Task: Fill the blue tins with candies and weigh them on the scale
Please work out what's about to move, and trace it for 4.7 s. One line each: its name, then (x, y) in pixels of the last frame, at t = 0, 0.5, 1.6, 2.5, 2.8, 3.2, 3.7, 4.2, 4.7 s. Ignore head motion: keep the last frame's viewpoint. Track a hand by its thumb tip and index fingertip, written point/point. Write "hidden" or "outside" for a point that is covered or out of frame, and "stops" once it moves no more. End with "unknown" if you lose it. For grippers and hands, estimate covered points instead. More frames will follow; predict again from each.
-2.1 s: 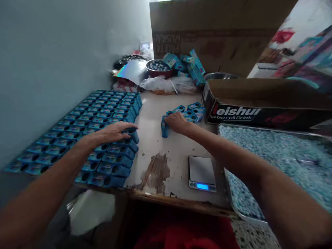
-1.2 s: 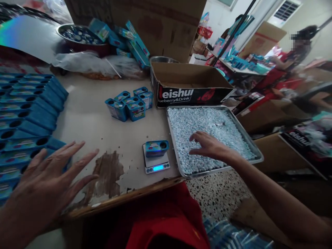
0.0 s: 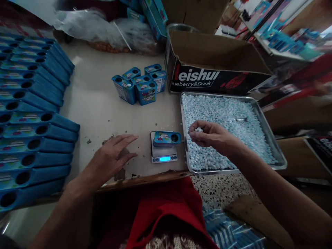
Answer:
left hand: (137, 153)/(138, 137) (130, 154)/(133, 140) (139, 157)/(139, 140) (135, 148)/(136, 132) (133, 147)/(133, 131) (129, 143)/(130, 131) (121, 144)/(121, 132) (125, 151)/(127, 139) (128, 153)/(130, 140)
right hand: (191, 134)/(191, 135) (179, 139)/(171, 138) (204, 137)/(202, 138) (178, 135)/(173, 140) (181, 125)/(176, 129) (154, 103)/(154, 104) (156, 110)/(158, 109) (178, 138)/(172, 139) (199, 145)/(195, 143)

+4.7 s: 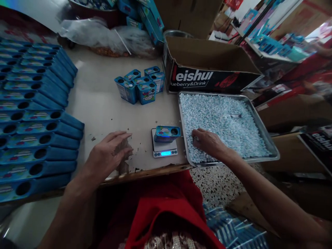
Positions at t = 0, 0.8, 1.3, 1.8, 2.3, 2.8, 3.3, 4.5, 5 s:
blue candy tin: (167, 133) (167, 133) (167, 133) (167, 133) (171, 133) (167, 132) (165, 133) (75, 93) (69, 111)
left hand: (132, 147)/(133, 136) (143, 148)/(143, 136) (137, 145)/(137, 134) (156, 133)/(156, 124) (175, 133)/(174, 133) (158, 129)/(157, 125) (143, 136)/(141, 132) (70, 84)/(80, 75) (53, 109)/(67, 96)
right hand: (197, 140)/(193, 138) (188, 133)/(183, 132) (178, 127)/(175, 123) (194, 131)/(193, 125) (190, 126)/(188, 126) (179, 132)/(172, 130) (175, 129)/(171, 127) (130, 81)/(126, 82) (119, 80)/(121, 78)

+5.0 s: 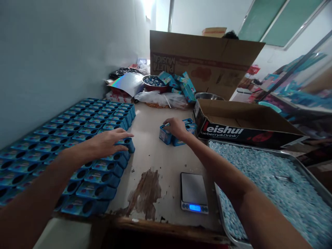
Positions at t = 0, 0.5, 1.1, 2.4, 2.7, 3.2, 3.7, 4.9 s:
blue candy tin: (165, 135) (164, 138) (198, 185) (202, 187) (201, 187) (232, 183) (237, 183) (202, 186)
left hand: (127, 146)/(134, 137) (131, 179)/(138, 169) (203, 192)/(203, 179) (196, 194)/(189, 171) (203, 198)/(195, 177) (239, 193)/(231, 177) (240, 191)/(234, 177) (192, 185)/(186, 169)
right hand: (165, 127)/(165, 125) (166, 139)/(166, 136) (216, 186)/(211, 190) (248, 175)/(253, 184) (251, 169)/(255, 182) (287, 166)/(266, 172) (306, 175)/(287, 172) (243, 193)/(241, 188)

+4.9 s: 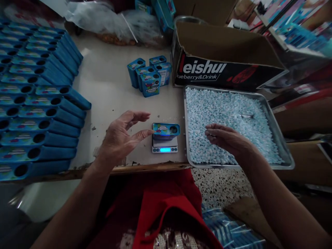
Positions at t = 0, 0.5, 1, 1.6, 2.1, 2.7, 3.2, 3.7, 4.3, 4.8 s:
blue candy tin: (165, 131) (165, 131) (164, 131) (108, 67) (70, 88) stops
blue candy tin: (150, 84) (150, 84) (150, 84) (148, 83) (162, 115) (167, 128) stops
left hand: (153, 131)/(148, 116) (153, 135)/(148, 116) (166, 137)/(164, 121) (112, 69)/(108, 55) (76, 83)/(67, 72) (117, 153)/(126, 143) (133, 142)/(138, 133) (157, 139)/(153, 116) (154, 136)/(150, 120) (143, 134)/(138, 119)
right hand: (208, 131)/(208, 128) (201, 125)/(202, 130) (173, 127)/(173, 128) (158, 79)/(158, 81) (170, 114)/(171, 117) (199, 144)/(200, 130) (203, 129)/(202, 129) (203, 126)/(203, 126) (178, 128)/(173, 123) (213, 111)/(217, 113)

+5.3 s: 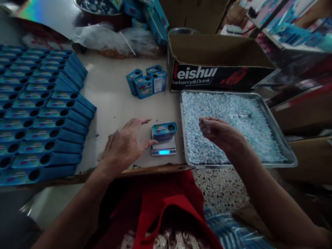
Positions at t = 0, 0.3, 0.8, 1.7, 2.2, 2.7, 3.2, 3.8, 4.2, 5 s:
blue candy tin: (164, 131) (170, 130) (75, 78) (78, 91) stops
blue candy tin: (144, 86) (144, 86) (143, 87) (163, 131) stops
left hand: (155, 139)/(149, 118) (165, 130)/(170, 121) (74, 68)/(80, 66) (113, 158)/(122, 147) (123, 151)/(130, 135) (119, 147)/(126, 131) (128, 142)/(134, 128) (133, 143)/(138, 131) (141, 140)/(147, 127) (145, 138)/(146, 122)
right hand: (203, 121)/(200, 120) (185, 102)/(181, 104) (149, 84)/(148, 81) unknown

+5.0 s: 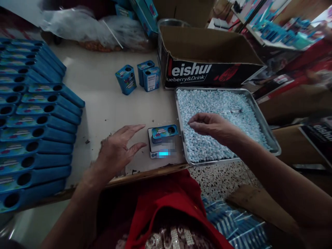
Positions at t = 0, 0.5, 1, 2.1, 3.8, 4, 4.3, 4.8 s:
blue candy tin: (164, 133) (164, 133) (163, 134) (164, 132) (70, 95) (55, 85) stops
blue candy tin: (151, 79) (151, 79) (151, 79) (152, 84) (163, 137) stops
left hand: (144, 143)/(143, 125) (151, 145)/(150, 126) (146, 145)/(146, 126) (148, 141)/(147, 122) (89, 109)/(85, 93) (97, 134)/(98, 115) (118, 147)/(120, 132) (134, 150)/(137, 134)
right hand: (189, 125)/(190, 126) (174, 131)/(169, 126) (175, 130)/(162, 126) (150, 78)/(153, 78) (192, 140)/(188, 128) (196, 137)/(193, 135) (206, 129)/(205, 129) (183, 131)/(185, 132)

